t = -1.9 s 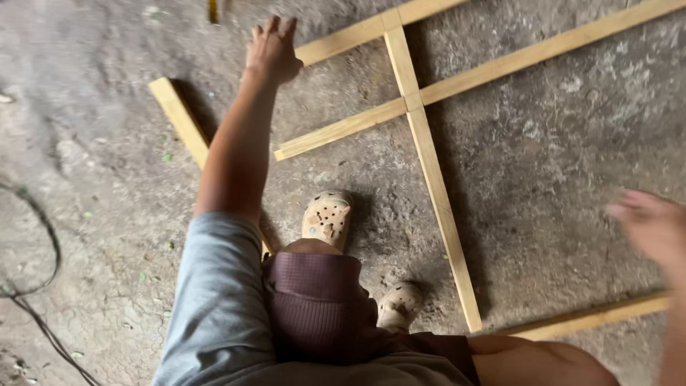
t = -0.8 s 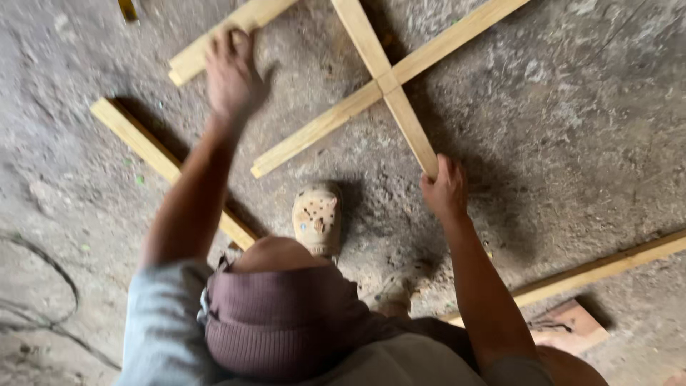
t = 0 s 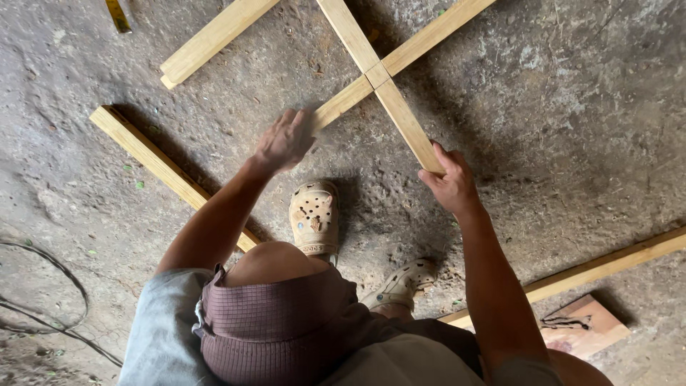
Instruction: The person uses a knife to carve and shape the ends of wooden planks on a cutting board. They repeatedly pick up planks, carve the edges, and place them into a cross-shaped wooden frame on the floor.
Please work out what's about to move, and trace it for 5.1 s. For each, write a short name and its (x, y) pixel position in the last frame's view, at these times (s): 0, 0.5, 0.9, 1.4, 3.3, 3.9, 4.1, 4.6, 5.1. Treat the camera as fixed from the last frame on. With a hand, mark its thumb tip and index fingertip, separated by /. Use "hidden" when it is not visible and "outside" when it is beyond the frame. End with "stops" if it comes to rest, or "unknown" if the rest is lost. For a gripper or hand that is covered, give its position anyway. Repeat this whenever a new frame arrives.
notched wooden plank with tenon ends: (403, 116) (394, 110) (406, 94) (395, 78) (522, 251) (510, 237) (518, 245) (588, 260) (610, 256)
knife with black handle: hidden hidden hidden hidden hidden hidden hidden (581, 382) outside
long wooden plank with notch: (394, 62) (394, 59) (400, 51) (534, 58) stops
left hand: (312, 134)/(310, 115) (311, 127)/(315, 108) (328, 123)/(320, 97) (397, 76)/(433, 77) (492, 269)/(505, 270) (486, 260)/(494, 261) (492, 265)/(507, 267) (570, 298)/(559, 277) (613, 327)/(584, 296)
right hand: (419, 169)/(434, 140) (416, 172)/(429, 137) (424, 158)/(444, 125) (395, 124)/(413, 90) (538, 382)/(544, 376) (519, 374)/(522, 367) (514, 367)/(511, 367) outside outside

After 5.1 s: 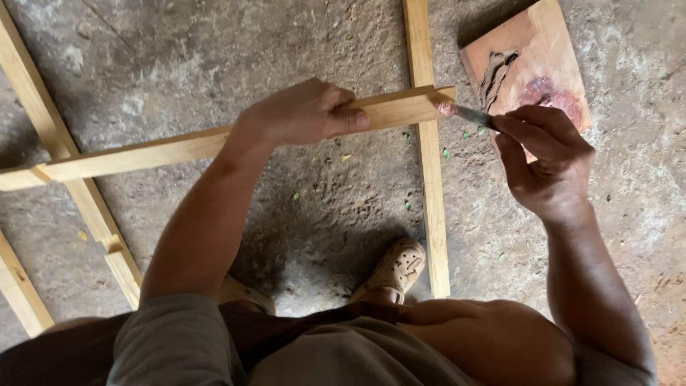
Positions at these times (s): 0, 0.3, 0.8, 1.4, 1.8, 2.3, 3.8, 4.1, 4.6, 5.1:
notched wooden plank with tenon ends: (220, 143) (226, 146) (234, 152) (231, 148) (236, 131) (248, 147) (242, 150) (243, 147) (252, 134) (249, 132)
knife with black handle: (485, 120) (505, 120) (487, 130) (478, 133) (500, 133) (462, 130) (467, 126) (475, 142) (435, 137) (436, 137)
left hand: (366, 124)/(347, 127) (365, 131)/(349, 125) (371, 138)/(349, 133) (364, 137)/(345, 133) (348, 121)/(349, 94) (349, 135)/(357, 110) (348, 144)/(360, 118) (351, 133)/(358, 111) (345, 116)/(353, 81) (343, 116)/(349, 81)
right hand: (495, 127)/(492, 122) (516, 126)/(513, 121) (505, 134)/(503, 136) (512, 133)/(495, 137) (517, 141)/(512, 143) (477, 133)/(474, 134) (492, 129)/(476, 135) (500, 137)/(480, 144) (442, 160)/(438, 143) (446, 162)/(434, 143)

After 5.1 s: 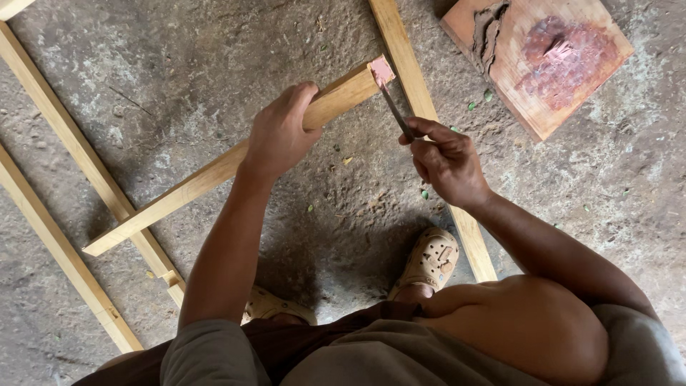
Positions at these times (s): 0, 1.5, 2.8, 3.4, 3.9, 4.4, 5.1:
notched wooden plank with tenon ends: (236, 161) (224, 170) (247, 169) (252, 180) (247, 178) stops
knife with black handle: (401, 120) (397, 132) (434, 109) (441, 113) (447, 107) (435, 114) (441, 128)
left hand: (320, 124)/(313, 91) (300, 138)/(311, 119) (330, 142)/(338, 110) (340, 158)/(344, 122) (339, 158)/(347, 130) (337, 158)/(348, 131) (337, 151)/(348, 125)
right hand: (418, 142)/(402, 126) (408, 151)/(399, 138) (452, 118)/(446, 115) (451, 112)/(447, 113) (459, 114)/(449, 114) (457, 108)/(445, 113) (464, 129)/(455, 132)

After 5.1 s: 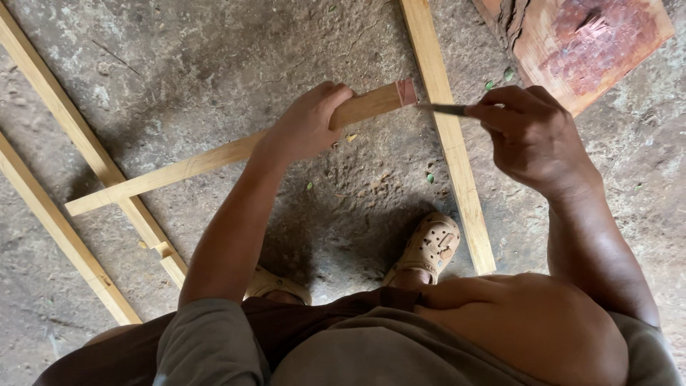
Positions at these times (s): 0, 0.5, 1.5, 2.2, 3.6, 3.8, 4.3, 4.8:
notched wooden plank with tenon ends: (242, 150) (315, 124) (354, 69) (352, 98) (332, 116) (336, 117) stops
knife with black handle: (459, 110) (426, 113) (598, 75) (602, 72) (383, 145) (377, 146) (388, 153) (385, 149)
left hand: (342, 128)/(355, 100) (418, 88)/(419, 67) (336, 109)/(320, 101) (342, 142)/(333, 132) (348, 91)/(350, 71) (353, 90)/(354, 73) (356, 94)/(360, 75) (357, 96)/(354, 78)
right hand: (484, 112)/(474, 116) (412, 136)/(406, 97) (600, 87)/(598, 77) (601, 63)/(608, 55) (414, 137)/(398, 140) (405, 145)/(388, 148) (406, 153)/(400, 154) (408, 152)/(397, 152)

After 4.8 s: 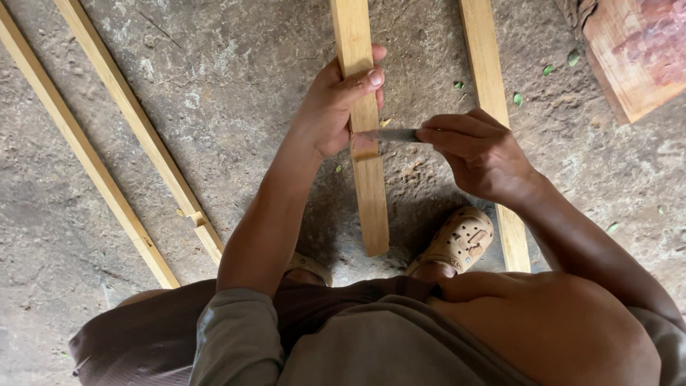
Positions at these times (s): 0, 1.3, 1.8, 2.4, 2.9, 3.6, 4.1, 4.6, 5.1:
notched wooden plank with tenon ends: (361, 102) (359, 107) (361, 107) (360, 44) (258, 51) (245, 38) (205, 34) (183, 47) (179, 50)
knife with black handle: (409, 135) (420, 139) (411, 141) (597, 47) outside (645, 49) (447, 138) (453, 128) (470, 118)
left hand: (381, 76)/(382, 54) (383, 81)/(385, 54) (382, 80)/(386, 56) (351, 91)/(342, 71) (279, 51)/(266, 32) (270, 44)/(253, 21) (222, 22)/(207, 17) (200, 30)/(184, 27) (200, 28)/(183, 30)
right hand: (435, 141)/(423, 140) (445, 132)/(430, 138) (439, 130)/(428, 136) (594, 76)/(581, 76) outside (646, 61)/(637, 56) (458, 154)/(455, 142) (477, 142)/(470, 133) (485, 130)/(477, 129)

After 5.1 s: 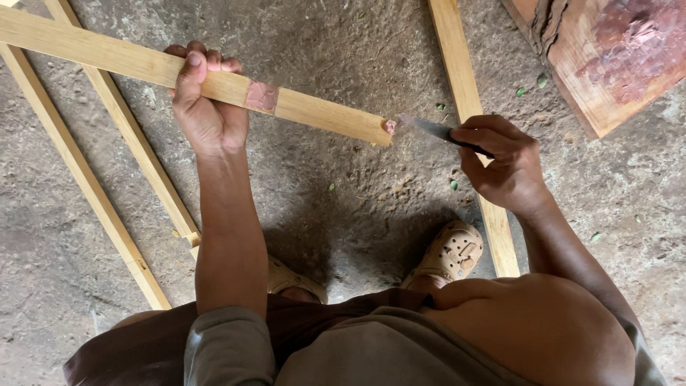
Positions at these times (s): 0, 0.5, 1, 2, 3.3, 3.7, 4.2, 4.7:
notched wooden plank with tenon ends: (177, 73) (180, 69) (180, 58) (273, 88) (210, 80) (203, 76) stops
knife with black handle: (444, 132) (418, 149) (474, 125) (648, 77) (433, 143) (431, 145) (438, 138) (419, 143)
left hand: (196, 54)/(181, 56) (188, 50)/(183, 51) (178, 48)/(180, 47) (276, 69)/(273, 67) (216, 57)/(208, 61) (209, 56)/(202, 61) (207, 54)/(197, 62) (206, 58)/(197, 69)
right hand: (459, 142)/(450, 141) (438, 159)/(429, 158) (500, 141)/(491, 134) (655, 83)/(639, 70) (446, 148)/(444, 144) (446, 150)/(441, 148) (456, 146)/(451, 142) (433, 156)/(428, 150)

